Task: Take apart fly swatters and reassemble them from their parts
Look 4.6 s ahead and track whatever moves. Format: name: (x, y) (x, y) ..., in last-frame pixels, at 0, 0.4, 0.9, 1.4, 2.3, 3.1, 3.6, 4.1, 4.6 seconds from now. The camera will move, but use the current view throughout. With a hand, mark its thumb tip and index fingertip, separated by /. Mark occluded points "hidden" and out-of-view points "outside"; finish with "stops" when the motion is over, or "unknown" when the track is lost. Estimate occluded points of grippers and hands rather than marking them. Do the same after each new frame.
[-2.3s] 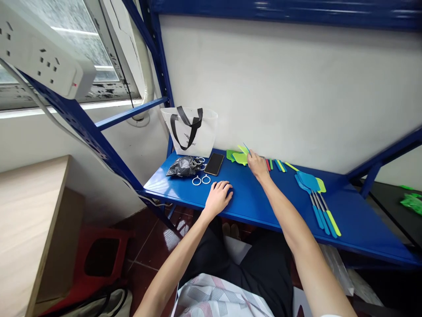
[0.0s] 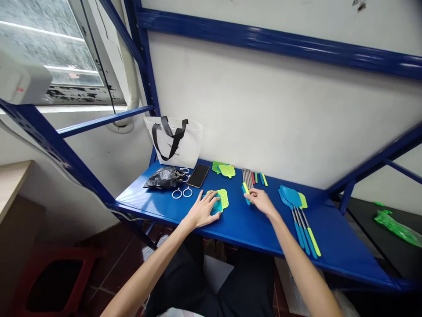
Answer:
blue swatter head: (217, 206) (208, 202) (209, 199) stops
blue handle grip: (246, 195) (244, 210) (247, 212) stops
lime handle grip: (247, 189) (244, 200) (251, 206) (252, 207) stops
metal telescopic rod: hidden hidden hidden hidden (233, 196) (227, 202) stops
metal telescopic rod: hidden hidden hidden hidden (235, 196) (230, 204) stops
right hand: (245, 193)/(245, 195) (241, 200)/(242, 203) (254, 199)/(256, 196) (244, 184)/(247, 182) (233, 202)/(235, 203) (253, 216)/(251, 220) stops

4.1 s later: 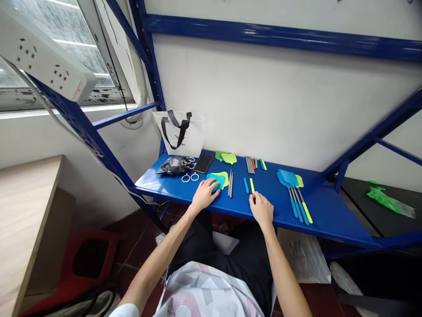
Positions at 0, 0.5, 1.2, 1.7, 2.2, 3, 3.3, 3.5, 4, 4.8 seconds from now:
metal telescopic rod: (229, 183) (229, 183) (229, 183) (229, 183) (232, 178) (223, 192) (224, 191) (224, 190) (219, 182) (217, 182)
left hand: (220, 189)/(221, 184) (220, 189)/(221, 184) (220, 189)/(220, 182) (220, 189)/(221, 183) (220, 189)/(222, 183) (220, 179)/(221, 186) (221, 179)/(222, 186) (221, 179)/(222, 186) (213, 175)/(218, 181) (213, 175)/(217, 180)
right hand: (253, 195)/(253, 199) (252, 195)/(252, 198) (252, 195)/(252, 199) (249, 193)/(248, 197) (232, 184)/(237, 188) (249, 192)/(251, 186) (247, 189)/(248, 185) (250, 187)/(249, 187) (250, 193)/(248, 190) (249, 195)/(247, 192)

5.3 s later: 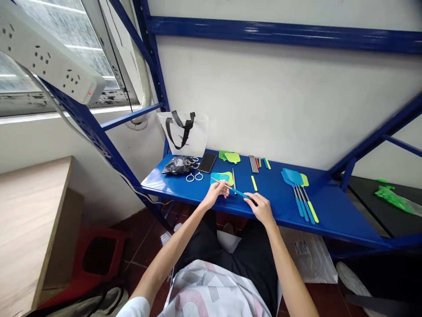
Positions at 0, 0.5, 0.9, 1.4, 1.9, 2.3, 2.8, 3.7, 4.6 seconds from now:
blue handle grip: (241, 195) (241, 198) (248, 189) (245, 184) (246, 186) stops
lime handle grip: (254, 183) (254, 183) (254, 183) (254, 183) (254, 183) (254, 183) (252, 180) (249, 192) (246, 195)
metal telescopic rod: (224, 185) (229, 188) (243, 174) stops
metal telescopic rod: (234, 180) (234, 180) (234, 180) (234, 180) (228, 180) (230, 174) (221, 183) (223, 182) (227, 184)
left hand: (225, 180)/(231, 187) (234, 189)/(238, 193) (234, 188)/(238, 190) (235, 188)/(238, 193) (235, 187)/(237, 193) (231, 182)/(233, 183) (228, 181)/(230, 186) (227, 180)/(227, 182) (232, 186)/(232, 187)
right hand: (246, 198)/(243, 195) (242, 200)/(241, 201) (249, 192)/(250, 199) (245, 186)/(247, 189) (235, 188)/(239, 190) (241, 187)/(240, 192) (257, 184)/(254, 184) (254, 196)/(249, 191) (251, 198)/(244, 194)

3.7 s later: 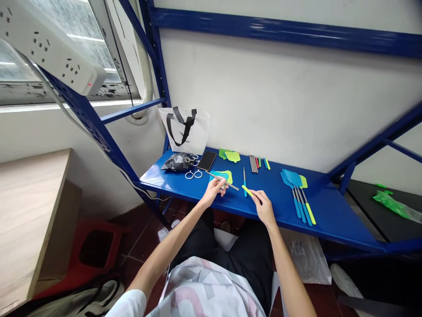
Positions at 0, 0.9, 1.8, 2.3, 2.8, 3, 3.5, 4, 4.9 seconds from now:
lime handle grip: (248, 191) (245, 194) (238, 185) (235, 187) stops
metal telescopic rod: (223, 180) (226, 182) (237, 172) stops
left hand: (226, 179)/(226, 181) (231, 185)/(231, 185) (236, 190)/(237, 194) (232, 192)/(234, 189) (228, 190)/(230, 183) (229, 190)/(230, 184) stops
right hand: (253, 195)/(248, 191) (249, 197)/(243, 193) (239, 186)/(240, 190) (257, 189)/(255, 189) (258, 196)/(256, 190) stops

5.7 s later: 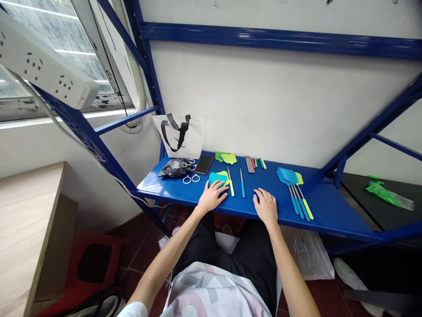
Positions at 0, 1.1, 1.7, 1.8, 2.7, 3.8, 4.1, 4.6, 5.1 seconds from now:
lime handle grip: (232, 188) (232, 188) (228, 182) (229, 181) (243, 198) (255, 222) (256, 223) (258, 224) (259, 223)
metal telescopic rod: (229, 173) (229, 173) (226, 172) (227, 171) (255, 176) (233, 196) stops
left hand: (227, 194)/(230, 188) (228, 193)/(230, 187) (223, 188)/(219, 181) (223, 188)/(219, 183) (217, 185)/(214, 184) (222, 182)/(223, 183) (223, 183)/(223, 186) (223, 184)/(223, 191) (225, 185)/(226, 191)
right hand: (256, 195)/(253, 190) (246, 193)/(245, 189) (231, 181)/(235, 182) (233, 180)/(235, 182) (251, 191)/(253, 184) (237, 201)/(237, 205) stops

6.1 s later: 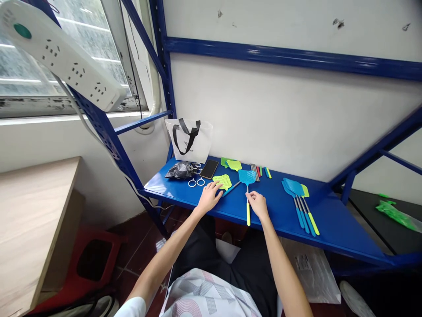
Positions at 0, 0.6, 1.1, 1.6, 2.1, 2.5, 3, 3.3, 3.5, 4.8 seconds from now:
lime swatter head: (222, 181) (220, 195) (217, 197) (213, 203) (212, 207) (217, 207) (220, 209) (234, 193) (236, 194) (224, 186)
blue handle grip: (226, 193) (226, 193) (233, 205) (238, 216) (247, 228) (241, 235) (237, 232) (248, 224) (252, 225) (259, 219)
lime handle grip: (249, 214) (249, 202) stops
metal telescopic rod: (235, 186) (235, 186) (233, 187) (232, 190) (233, 198) (230, 205) (229, 205) (246, 195) (248, 195) (244, 202)
left hand: (223, 190)/(224, 187) (225, 195)/(219, 185) (224, 203)/(214, 182) (220, 212)/(215, 187) (221, 209)/(215, 195) (224, 204)/(216, 196) (229, 207)/(223, 201) (219, 181)/(224, 184) (232, 195)/(237, 199) (226, 187)/(226, 187)
right hand: (245, 191)/(247, 200) (244, 186)/(246, 188) (233, 195)/(236, 198) (236, 197)/(237, 200) (238, 210)/(238, 213) (229, 215)/(230, 221) (227, 212)/(224, 216) (238, 206)/(234, 207) (239, 205)/(235, 205) (245, 211)/(244, 211)

